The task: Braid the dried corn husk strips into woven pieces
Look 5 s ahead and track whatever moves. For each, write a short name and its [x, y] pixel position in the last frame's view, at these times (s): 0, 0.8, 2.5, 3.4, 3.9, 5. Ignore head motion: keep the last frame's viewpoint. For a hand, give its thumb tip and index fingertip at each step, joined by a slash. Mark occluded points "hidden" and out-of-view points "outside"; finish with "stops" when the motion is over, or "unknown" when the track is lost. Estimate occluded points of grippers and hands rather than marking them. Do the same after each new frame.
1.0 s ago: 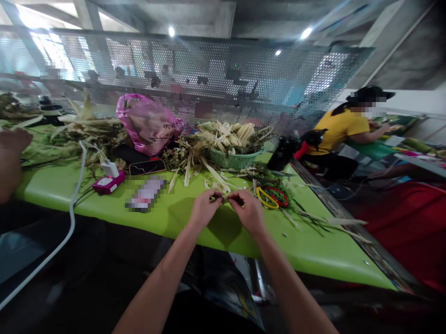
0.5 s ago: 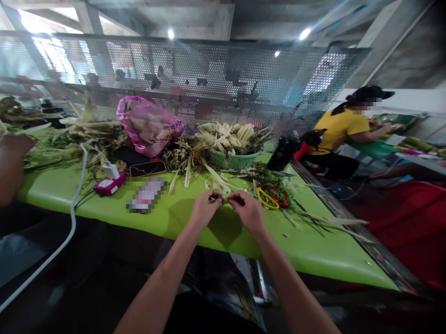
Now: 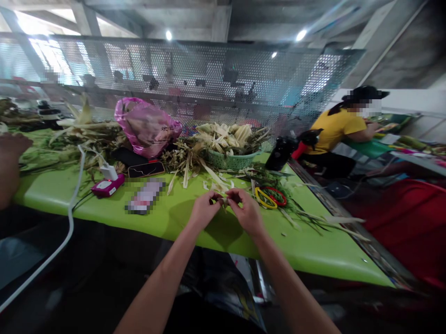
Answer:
braided corn husk piece: [224, 198] [223, 196] [224, 194] [231, 203] [227, 202] [224, 198]
right hand: [228, 200]/[227, 194] [230, 197]/[231, 202] [230, 198]/[229, 200] [241, 192]/[240, 195] [231, 196]/[229, 196] [230, 197]/[232, 200]

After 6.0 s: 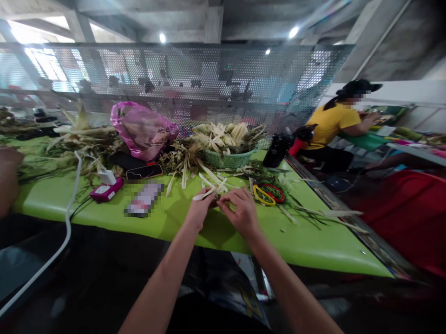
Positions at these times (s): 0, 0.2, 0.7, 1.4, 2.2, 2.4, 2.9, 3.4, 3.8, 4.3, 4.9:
braided corn husk piece: [217, 193] [217, 193] [218, 193] [213, 193] [225, 200] [226, 199] [228, 198] [229, 198] [225, 195] [220, 194] [219, 195]
left hand: [219, 193]/[217, 192] [218, 193]/[216, 191] [218, 195]/[218, 193] [214, 192]/[212, 192] [230, 204]/[225, 201] [229, 204]/[226, 201] [230, 203]/[230, 203] [231, 203]/[230, 204] [222, 196]/[223, 193] [219, 192]/[216, 191] [217, 193]/[217, 194]
right hand: [220, 202]/[221, 202] [219, 201]/[221, 200] [221, 201]/[221, 203] [219, 205]/[219, 207] [231, 194]/[232, 196] [231, 194]/[232, 194] [229, 195]/[231, 195] [233, 191]/[232, 191] [230, 193]/[229, 194] [220, 201]/[221, 201] [222, 200]/[222, 202]

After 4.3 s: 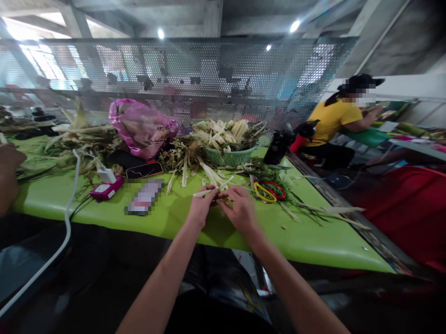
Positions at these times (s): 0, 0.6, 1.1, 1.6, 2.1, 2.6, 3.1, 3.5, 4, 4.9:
left hand: [220, 190]/[217, 189] [218, 191]/[218, 192] [218, 190]/[216, 193] [229, 200]/[223, 197] [228, 198]/[223, 194] [220, 189]/[221, 193] [219, 188]/[219, 193] [226, 195]/[224, 197] [228, 197]/[225, 199] [217, 188]/[218, 191]
right hand: [221, 199]/[222, 198] [223, 198]/[222, 199] [224, 195]/[224, 197] [229, 192]/[230, 194] [230, 190]/[229, 191] [225, 195]/[225, 196] [225, 193]/[226, 194] [229, 191]/[231, 193] [230, 189]/[230, 190] [226, 192]/[225, 194]

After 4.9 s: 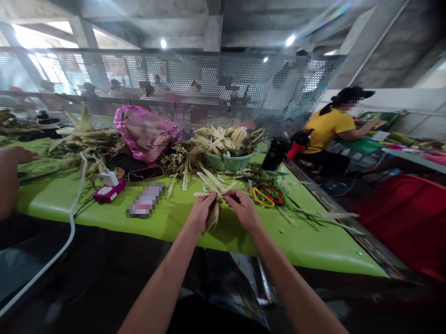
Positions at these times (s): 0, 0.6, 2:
left hand: [217, 192]/[218, 195] [229, 203]/[224, 202] [222, 197]/[223, 197]

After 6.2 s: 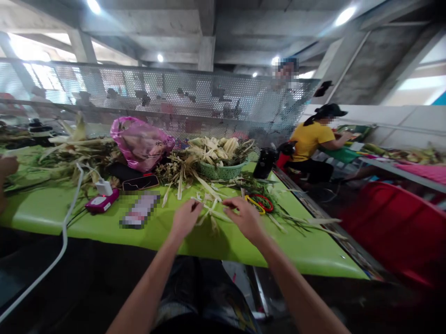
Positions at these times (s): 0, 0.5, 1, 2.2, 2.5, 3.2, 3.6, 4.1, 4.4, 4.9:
braided corn husk piece: [210, 211] [215, 206] [218, 207] [219, 208] [213, 207] [210, 206] [216, 205] [214, 204] [218, 207] [218, 206]
left hand: [201, 203]/[201, 208] [214, 204]/[214, 208] [220, 208]/[218, 206] [223, 214]/[221, 207] [212, 204]/[209, 203] [213, 203]/[210, 201] [216, 207]/[216, 205] [213, 204]/[209, 202] [217, 212]/[219, 208] [219, 206]/[218, 206]
right hand: [227, 209]/[225, 205] [220, 207]/[221, 209] [220, 204]/[218, 205] [223, 205]/[222, 206] [220, 209]/[220, 209] [213, 215]/[205, 211] [220, 206]/[221, 206] [220, 210]/[219, 202] [222, 205]/[224, 204] [227, 203]/[231, 202]

